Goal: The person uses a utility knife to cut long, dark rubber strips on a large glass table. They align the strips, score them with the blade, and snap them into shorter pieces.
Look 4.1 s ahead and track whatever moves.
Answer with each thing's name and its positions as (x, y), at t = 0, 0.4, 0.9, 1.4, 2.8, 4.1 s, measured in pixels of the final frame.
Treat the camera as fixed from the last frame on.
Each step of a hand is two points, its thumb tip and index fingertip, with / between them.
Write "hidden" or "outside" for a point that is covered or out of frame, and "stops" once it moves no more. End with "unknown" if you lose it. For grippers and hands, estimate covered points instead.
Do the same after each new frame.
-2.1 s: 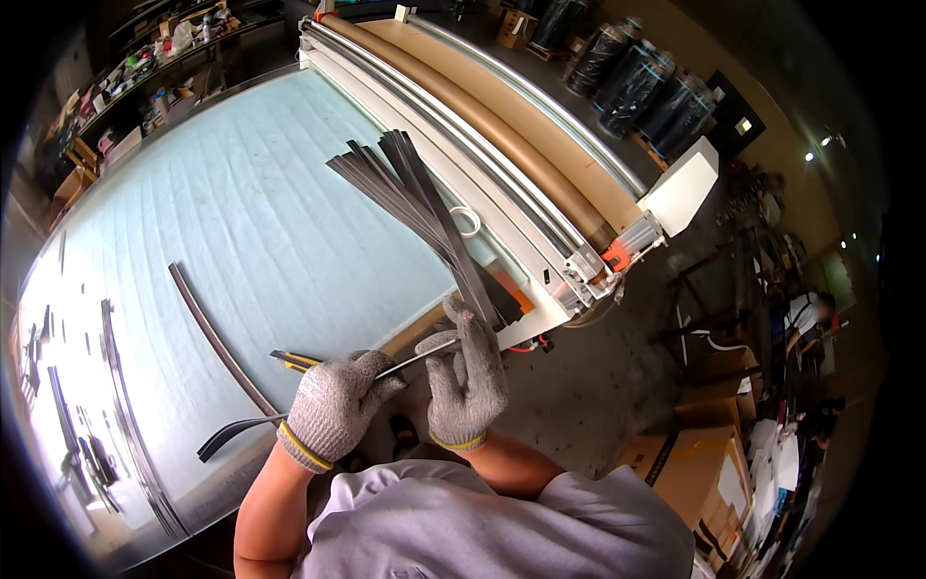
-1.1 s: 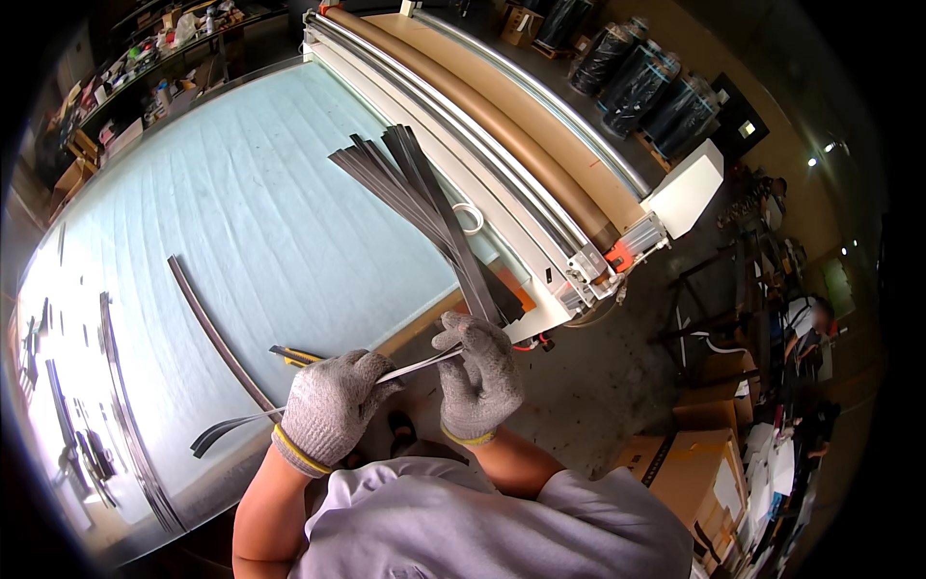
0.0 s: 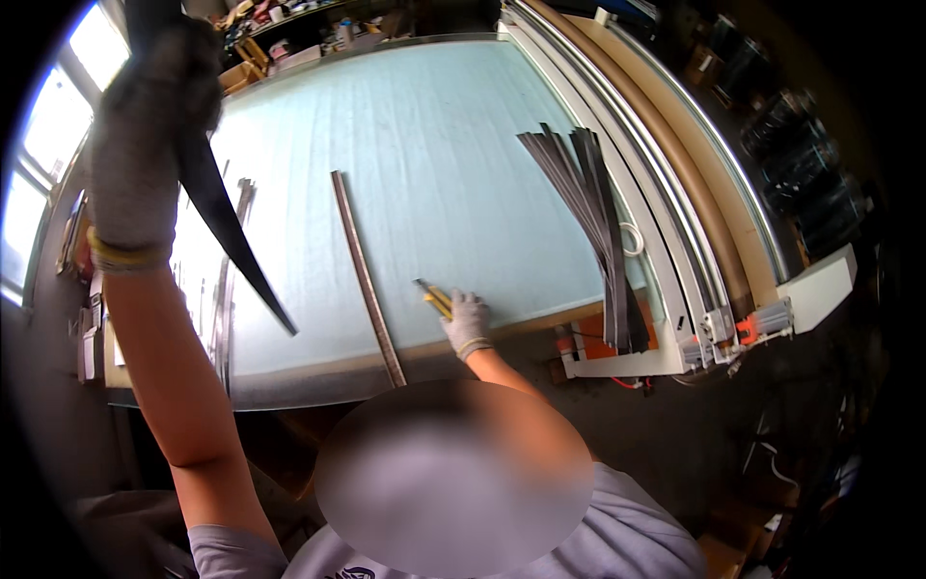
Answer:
long dark rubber strip: (200, 174) (217, 188) (359, 252) (414, 283) (384, 233) (384, 233)
long brown metal straightedge: (363, 281) (363, 281) (363, 281) (363, 281) (359, 267) (397, 257)
left hand: (173, 56)/(203, 54) (85, 69)/(128, 53) (253, 152)/(280, 153) (376, 200)/(358, 200) (384, 235)/(383, 210) (374, 226)/(380, 208)
right hand: (446, 318)/(458, 289) (335, 271)/(384, 235) (498, 362)/(510, 359) (478, 417)/(488, 413) (426, 400)/(436, 371) (421, 372)/(440, 374)

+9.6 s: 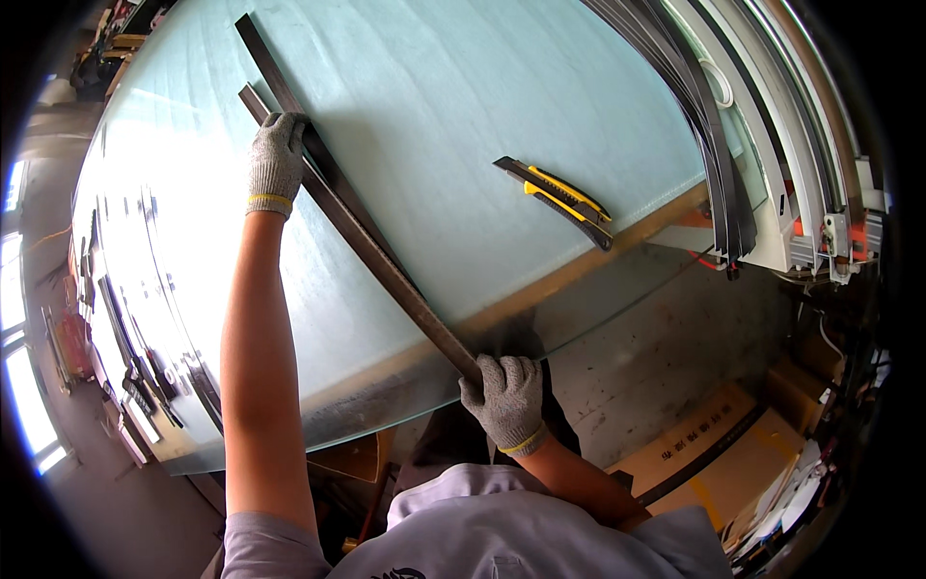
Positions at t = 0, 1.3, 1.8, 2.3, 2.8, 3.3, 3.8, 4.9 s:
yellow and black utility knife: (560, 198) (560, 198) (560, 198) (560, 198) (560, 198) (560, 198) (551, 191) (347, 167)
right hand: (465, 378)/(482, 361) (465, 379)/(481, 360) (465, 379)/(481, 361) (465, 378)/(481, 362) (466, 379)/(482, 362) (508, 347)/(514, 329) (569, 223)/(587, 180) (366, 181)/(334, 143)

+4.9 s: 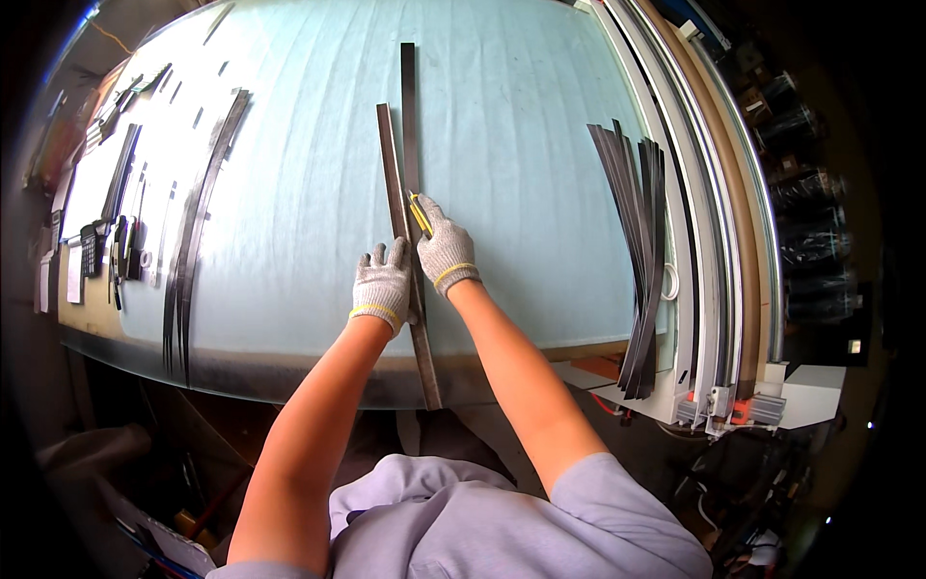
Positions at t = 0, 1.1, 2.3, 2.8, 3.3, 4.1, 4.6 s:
yellow and black utility knife: (421, 217) (439, 349) (418, 227) (433, 319) (449, 380) (417, 214) (429, 302)
right hand: (428, 234)/(423, 196) (443, 370)/(445, 328) (423, 245)/(422, 207) (437, 339)/(439, 298) (457, 406)/(454, 365) (420, 234)/(422, 197) (429, 323)/(435, 283)

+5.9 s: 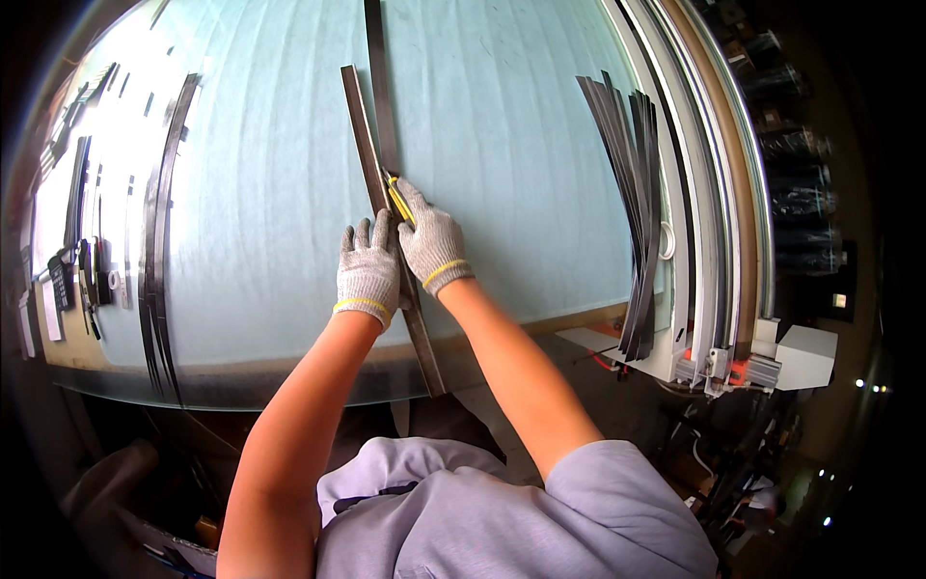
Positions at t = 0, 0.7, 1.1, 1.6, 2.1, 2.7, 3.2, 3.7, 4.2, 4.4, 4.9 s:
yellow and black utility knife: (401, 201) (442, 350) (436, 231) (399, 195) (421, 284) (452, 266) (399, 189) (413, 257) (460, 363) (451, 257) (396, 188)
right hand: (407, 226)/(404, 183) (450, 382)/(447, 337) (439, 252)/(442, 209) (404, 219)/(403, 178) (424, 306)/(424, 263) (457, 293)/(458, 250) (400, 208)/(402, 165) (419, 280)/(414, 236) (465, 379)/(461, 339) (452, 283)/(457, 238) (400, 210)/(400, 169)

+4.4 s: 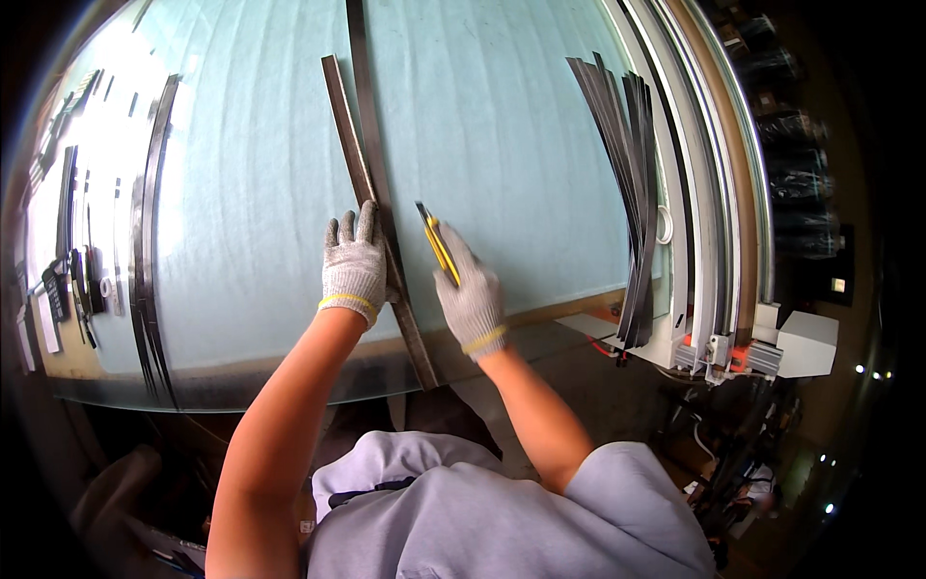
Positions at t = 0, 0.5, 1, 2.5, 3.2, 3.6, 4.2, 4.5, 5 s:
long dark rubber strip: (369, 130) (369, 130) (369, 130) (369, 130) (402, 145) (393, 131) stops
long brown metal straightedge: (382, 232) (382, 232) (382, 232) (382, 232) (382, 232) (375, 215) (395, 243) (388, 235) (379, 220)
yellow and black utility knife: (440, 248) (383, 177) (402, 252) (396, 231) (470, 299) (501, 304) stops
short tapered rubber offcut: hidden hidden hidden hidden hidden hidden hidden (401, 294) (221, 436)
right hand: (442, 274)/(446, 227) (388, 201)/(387, 159) (403, 271)/(404, 226) (403, 255)/(399, 210) (465, 317)/(480, 281) (408, 350)/(420, 314) (438, 385)/(440, 362) (424, 387)/(430, 365) (409, 369)/(430, 321)

